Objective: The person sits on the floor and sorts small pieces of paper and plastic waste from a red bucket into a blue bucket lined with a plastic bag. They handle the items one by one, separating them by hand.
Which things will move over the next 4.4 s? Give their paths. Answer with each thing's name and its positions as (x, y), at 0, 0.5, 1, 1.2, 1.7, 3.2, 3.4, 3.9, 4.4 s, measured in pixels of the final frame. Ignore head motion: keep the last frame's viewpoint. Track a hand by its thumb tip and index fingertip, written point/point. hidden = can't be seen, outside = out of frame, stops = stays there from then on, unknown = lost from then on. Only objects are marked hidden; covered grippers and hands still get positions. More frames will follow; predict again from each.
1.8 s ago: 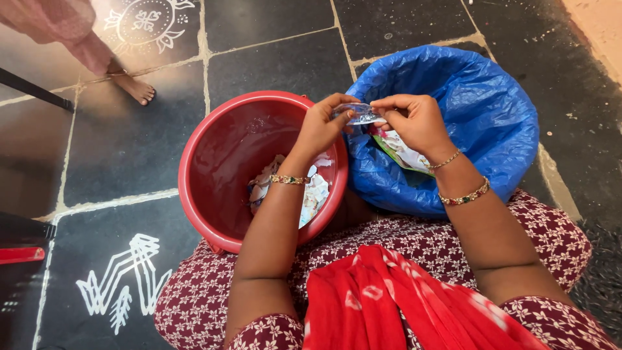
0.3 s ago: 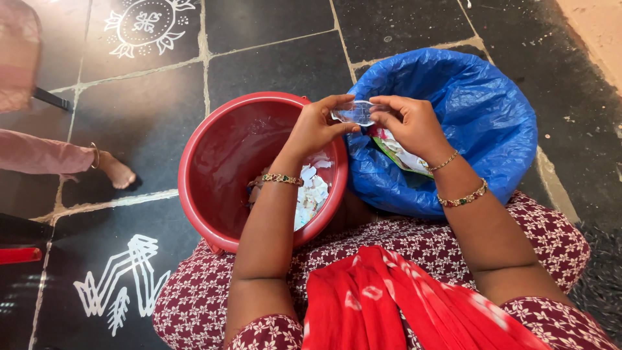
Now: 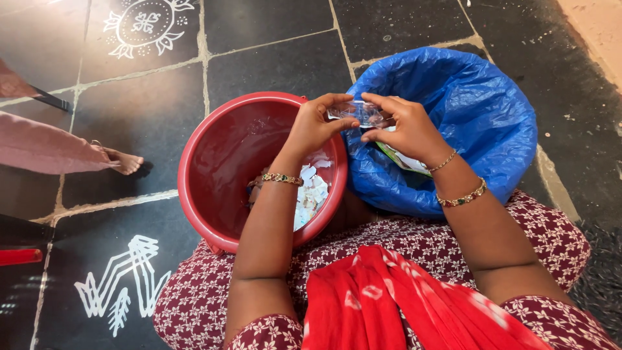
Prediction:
left hand: (353, 122)/(352, 97) (354, 122)/(355, 103) (348, 108)/(350, 99) (355, 117)/(356, 97) (358, 117)/(359, 97) (302, 97)/(302, 105) (303, 101)/(304, 108) (299, 136)/(298, 130) (313, 161)/(314, 156)
right hand: (364, 140)/(362, 96) (371, 117)/(371, 107) (361, 130)/(365, 105) (370, 120)/(369, 99) (373, 116)/(375, 98) (359, 145)/(359, 118) (331, 226)/(313, 198) (332, 226)/(321, 213) (329, 226)/(314, 214)

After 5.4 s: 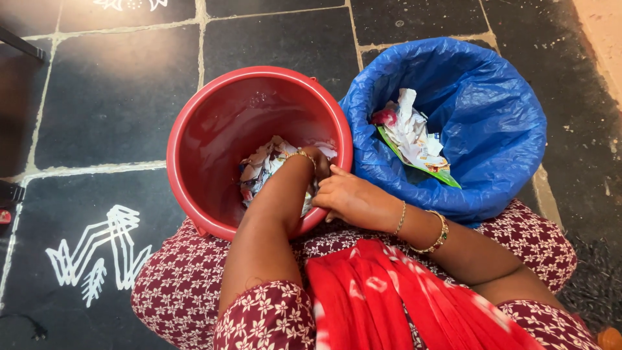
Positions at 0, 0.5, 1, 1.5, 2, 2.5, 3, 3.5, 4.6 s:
bunch of beige and printed paper scraps: hidden (330, 106) (337, 82) (359, 93) (356, 97) (351, 86) (336, 73) (325, 69) (326, 72)
twisted white paper scrap: hidden hidden hidden hidden (367, 126) (366, 114) (376, 99) (405, 64) hidden
red and yellow printed wrapper scrap: hidden hidden (359, 92) (379, 102) (371, 109) (369, 92) (358, 75) (346, 72) (345, 73)
left hand: (311, 184)/(314, 176) (331, 119)/(332, 106) (339, 89)/(339, 69) (361, 98)/(362, 81) (365, 103)/(363, 85) (355, 91)/(351, 72) (342, 79)/(333, 58) (332, 73)/(325, 57) (332, 76)/(325, 60)
right hand: (328, 222)/(316, 209) (330, 213)/(317, 199) (378, 134)/(379, 115) (379, 111)/(380, 89) (379, 110)/(378, 104) (374, 119)/(383, 93) (383, 106)/(388, 97) (416, 87)/(411, 81) (384, 123)/(360, 107)

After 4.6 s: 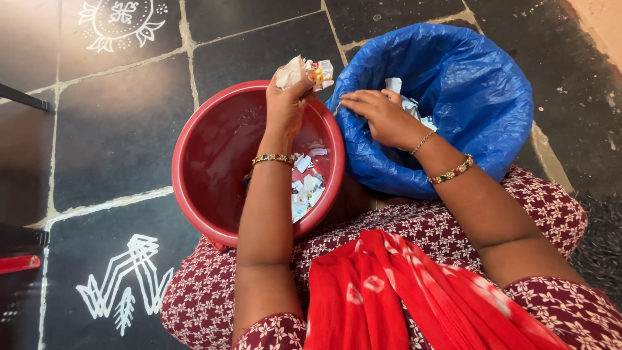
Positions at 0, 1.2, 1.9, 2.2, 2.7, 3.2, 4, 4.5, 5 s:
bunch of beige and printed paper scraps: (303, 74) (313, 75) (301, 71) (303, 74) (306, 75) (305, 76) (336, 89) (336, 88) (341, 91)
red and yellow printed wrapper scrap: (322, 72) (334, 76) (341, 66) (367, 76) hidden hidden hidden hidden hidden
left hand: (310, 78)/(300, 63) (319, 79)/(311, 65) (315, 72)/(303, 59) (317, 77)/(307, 65) (318, 80)/(309, 67) (317, 84)/(309, 70) (346, 99)/(344, 85) (349, 97)/(347, 83) (354, 100)/(353, 86)
right hand: (369, 114)/(343, 102) (346, 60)/(343, 43) (350, 60)/(347, 54) (366, 68)/(370, 56) (373, 178)/(390, 158) (377, 162)/(392, 144) (357, 83)/(352, 78) (358, 87)/(354, 83) (380, 76)/(382, 68)

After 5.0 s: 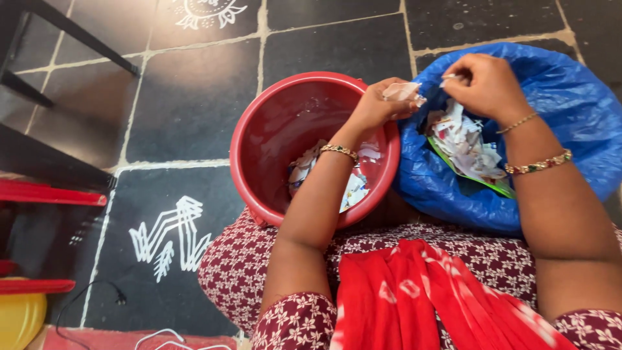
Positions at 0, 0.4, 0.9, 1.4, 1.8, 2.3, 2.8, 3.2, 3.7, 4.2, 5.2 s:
bunch of beige and printed paper scraps: (403, 93) (404, 89) (396, 88) (395, 88) (395, 89) (395, 89) (401, 93) (401, 96) (397, 108) (398, 100) hidden
left hand: (415, 104)/(416, 90) (413, 99)/(414, 88) (406, 96)/(407, 82) (406, 100)/(410, 84) (405, 101)/(408, 82) (408, 102)/(411, 79) (409, 106)/(415, 80) (409, 109)/(414, 78) (389, 66)/(406, 76) (403, 110)/(405, 60) (387, 105)/(394, 64)
right hand: (447, 83)/(451, 75) (453, 84)/(459, 83) (422, 95)/(423, 89) (435, 90)/(438, 84) (419, 97)/(422, 93) (425, 90)/(425, 78) (456, 62)/(454, 50) (427, 89)/(426, 84) (453, 67)/(452, 62) (406, 105)/(406, 98) (438, 104)/(429, 109)

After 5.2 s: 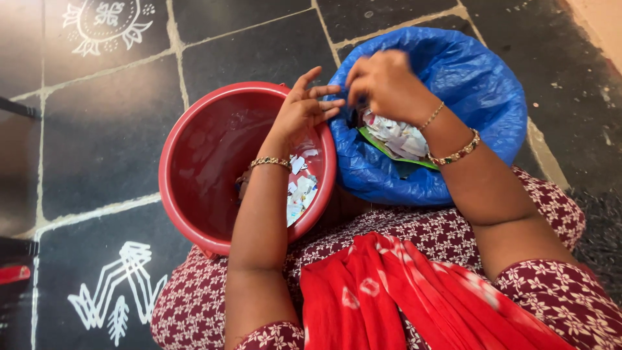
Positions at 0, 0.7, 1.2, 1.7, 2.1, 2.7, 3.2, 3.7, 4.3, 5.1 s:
bunch of white paper and plastic scraps: hidden hidden hidden hidden (289, 144) (305, 122) (304, 117) (295, 121) (291, 124) (308, 132)
dark blue and white wrapper scrap: hidden hidden hidden hidden hidden (318, 124) (321, 105) (355, 94) hidden hidden
left hand: (321, 110)/(320, 70) (292, 166)/(292, 152) (300, 196)/(299, 189) (304, 194)/(300, 193) (288, 143)/(295, 134) (292, 126)/(293, 116) (293, 121)/(291, 110) (285, 123)/(285, 113) (283, 119)/(282, 110) (304, 129)/(308, 121)
right hand: (365, 102)/(358, 107) (350, 161)/(320, 174) (347, 165)/(322, 183) (345, 178)/(326, 186) (331, 165)/(320, 158) (327, 122)/(318, 104) (339, 99)/(334, 95) (371, 67)/(367, 72) (327, 128)/(321, 121) (327, 120)/(326, 107)

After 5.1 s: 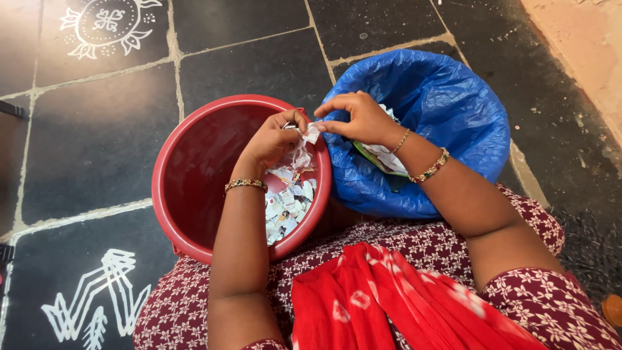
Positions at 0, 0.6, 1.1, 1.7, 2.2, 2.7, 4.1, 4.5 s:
bunch of white paper and plastic scraps: (302, 141) (299, 143) (295, 137) (291, 132) (292, 134) (292, 134) (286, 115) (285, 112)
pale pink paper scrap: (312, 133) (319, 114) (317, 116) (317, 119) (317, 123) (321, 118) hidden hidden
left hand: (299, 138)/(303, 130) (294, 126)/(302, 121) (307, 125)/(310, 123) (303, 125)/(303, 122) (306, 127)/(307, 126) (304, 126)/(305, 125) (295, 106)/(293, 98) (299, 114)/(292, 95)
right hand: (321, 130)/(321, 117) (334, 107)/(328, 105) (326, 115)/(320, 99) (329, 111)/(331, 110) (324, 118)/(321, 114) (331, 107)/(332, 105) (314, 128)/(311, 119) (325, 101)/(323, 100)

